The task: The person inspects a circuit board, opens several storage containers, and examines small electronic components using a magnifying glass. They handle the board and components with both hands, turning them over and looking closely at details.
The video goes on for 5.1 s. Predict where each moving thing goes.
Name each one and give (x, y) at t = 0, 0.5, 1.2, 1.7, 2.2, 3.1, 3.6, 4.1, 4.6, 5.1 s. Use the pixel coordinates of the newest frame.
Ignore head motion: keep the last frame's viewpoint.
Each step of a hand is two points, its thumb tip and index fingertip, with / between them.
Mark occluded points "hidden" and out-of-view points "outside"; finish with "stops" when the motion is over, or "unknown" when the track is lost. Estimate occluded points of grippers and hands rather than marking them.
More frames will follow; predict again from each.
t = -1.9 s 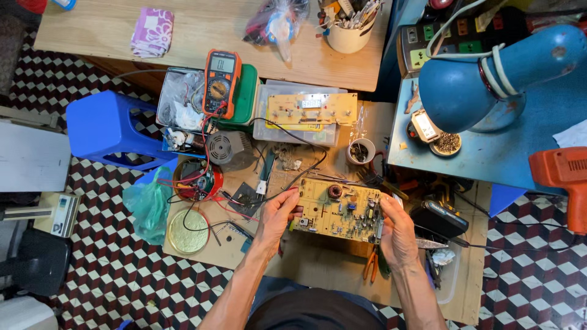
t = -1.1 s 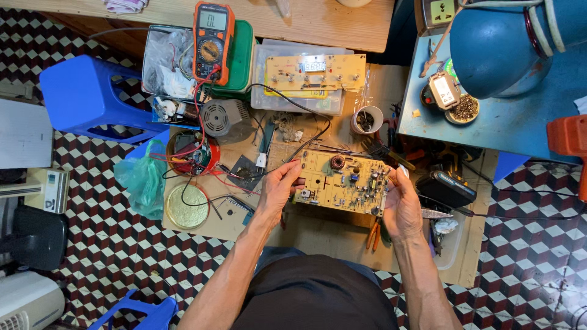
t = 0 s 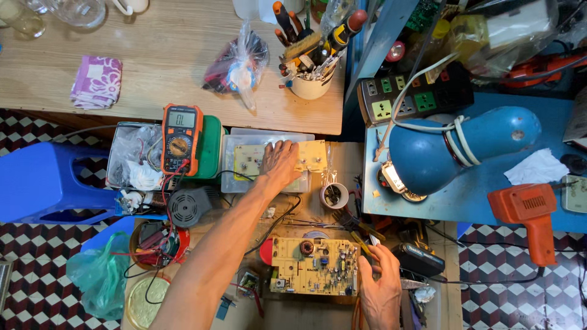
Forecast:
long display circuit board: (281, 158) (278, 158) (293, 178) (284, 197) (278, 200) (293, 234) (283, 240) (277, 243) (280, 246) (276, 240)
left hand: (301, 176)/(297, 145) (290, 173)/(287, 144) (295, 202)/(290, 156) (292, 214)/(290, 191) (285, 220)/(280, 185) (306, 257)/(290, 212) (299, 263)/(282, 219) (295, 262)/(275, 219) (298, 264)/(279, 222) (293, 259)/(276, 217)
right hand: (362, 258)/(371, 246) (355, 248)/(358, 235) (350, 189)/(338, 178) (334, 197)/(331, 180) (347, 207)/(344, 198) (381, 256)/(378, 255) (377, 259)/(367, 252) (374, 263)/(357, 256) (351, 257)/(342, 247) (362, 249)/(355, 240)

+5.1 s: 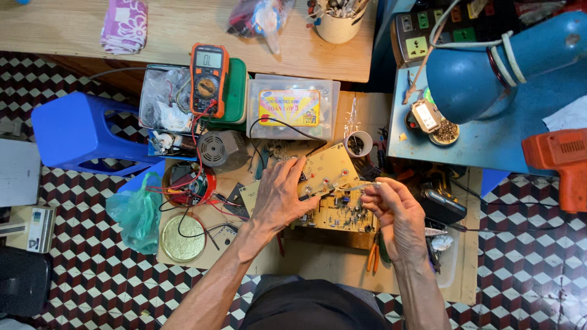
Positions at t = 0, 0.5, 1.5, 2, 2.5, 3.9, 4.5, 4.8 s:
long display circuit board: (300, 180) (301, 156) (298, 109) stops
left hand: (316, 199)/(301, 157) (308, 177)/(313, 128) (300, 193)/(292, 181) (305, 208)/(300, 197) (314, 213)/(314, 203) (300, 207)/(303, 198) (299, 203)/(305, 192) (297, 202)/(300, 190)
right hand: (387, 188)/(380, 182) (352, 142)/(343, 139) (382, 225)/(385, 216) (379, 219)/(381, 215) (377, 204)/(382, 194) (385, 197)/(380, 191) stops

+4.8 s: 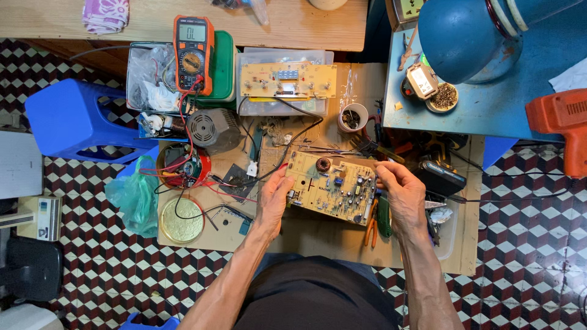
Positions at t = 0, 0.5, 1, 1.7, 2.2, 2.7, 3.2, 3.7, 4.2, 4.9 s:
main circuit board with copper coil: (331, 188) (326, 180) (318, 161) (317, 150) (314, 149) (317, 148) stops
left hand: (291, 178)/(295, 167) (295, 151)/(301, 142) (299, 182)/(277, 163) (302, 158)/(316, 148) (301, 159)/(316, 149) (307, 160)/(325, 153) stops
right hand: (380, 169)/(376, 165) (368, 180)/(356, 177) (363, 183)/(355, 173) (315, 204)/(341, 176) (315, 209)/(324, 189) (319, 209)/(325, 192) (322, 209)/(327, 190) stops

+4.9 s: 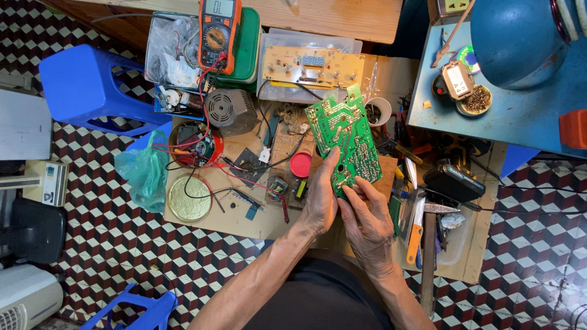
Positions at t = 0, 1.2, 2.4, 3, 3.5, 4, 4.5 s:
main circuit board with copper coil: (344, 141) (349, 145) (350, 169) (352, 167) (352, 158) stops
left hand: (330, 153)/(346, 147) (328, 151)/(347, 143) (324, 185)/(328, 182) (331, 189)/(329, 194) (294, 170)/(295, 182) (288, 133)/(285, 127) (294, 101)/(280, 70)
right hand: (339, 204)/(343, 188) (346, 206)/(361, 183) (382, 191)/(371, 181) (388, 192)/(397, 181) (393, 187)/(385, 193) (365, 196)/(379, 181) (357, 201)/(370, 190)

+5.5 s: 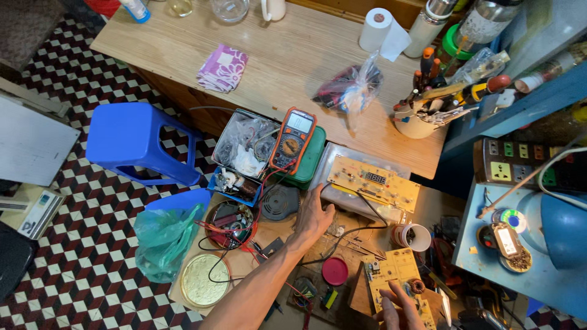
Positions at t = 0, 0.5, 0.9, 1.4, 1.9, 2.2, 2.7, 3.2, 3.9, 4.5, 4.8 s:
orange multimeter: (293, 141) (296, 137) (294, 135) (238, 133) (240, 145) stops
gray vented motor housing: (280, 202) (280, 202) (280, 202) (280, 202) (280, 202) (280, 202) (280, 218) (278, 226) (278, 217) (277, 225) (277, 225)
left hand: (331, 204)/(317, 180) (306, 164)/(276, 131) (305, 159)/(274, 131) (253, 157)/(219, 131) (293, 227)/(285, 181) (280, 230)/(280, 184) (284, 240)/(262, 196) (283, 248)/(256, 209) (252, 227)/(283, 241) (301, 188)/(291, 159) (289, 189)/(278, 155)
right hand: (388, 300)/(396, 287) (384, 303)/(392, 288) (375, 283)/(384, 267) (370, 296)/(377, 282) (362, 311)/(367, 291) (353, 305)/(358, 288) (349, 312)/(354, 292) (352, 318)/(356, 298) (339, 309)/(343, 290) (312, 271)/(312, 262) (313, 203)/(314, 197)

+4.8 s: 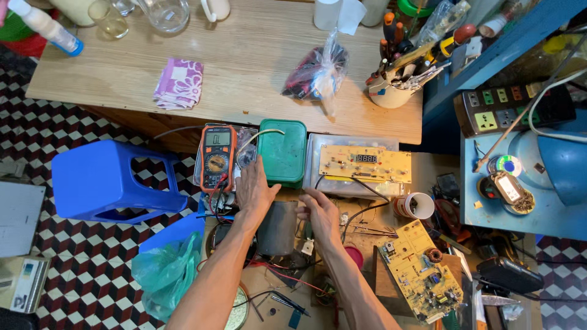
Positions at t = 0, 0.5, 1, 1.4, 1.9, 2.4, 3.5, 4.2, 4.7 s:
green container lid: (282, 151) (282, 151) (282, 151) (285, 159) (286, 160) (287, 161) (286, 157) (286, 146) (356, 121)
short cream cable: (261, 133) (261, 133) (265, 132) (263, 131) (260, 129) hidden (249, 131) stops
left hand: (279, 187)/(258, 156) (258, 175)/(260, 161) (254, 147)/(241, 118) (274, 149)/(263, 132) (276, 141)/(263, 136) (274, 140)/(260, 137) (274, 154)/(256, 155) (271, 164)/(281, 169) (287, 191)/(287, 181)
right hand: (306, 195)/(306, 188) (302, 176)/(305, 176) (306, 189)/(309, 186) (304, 193)/(310, 184) (305, 196)/(312, 185) (305, 197)/(311, 187) (301, 189)/(303, 179) (307, 183)/(306, 173) (347, 161)/(347, 163)

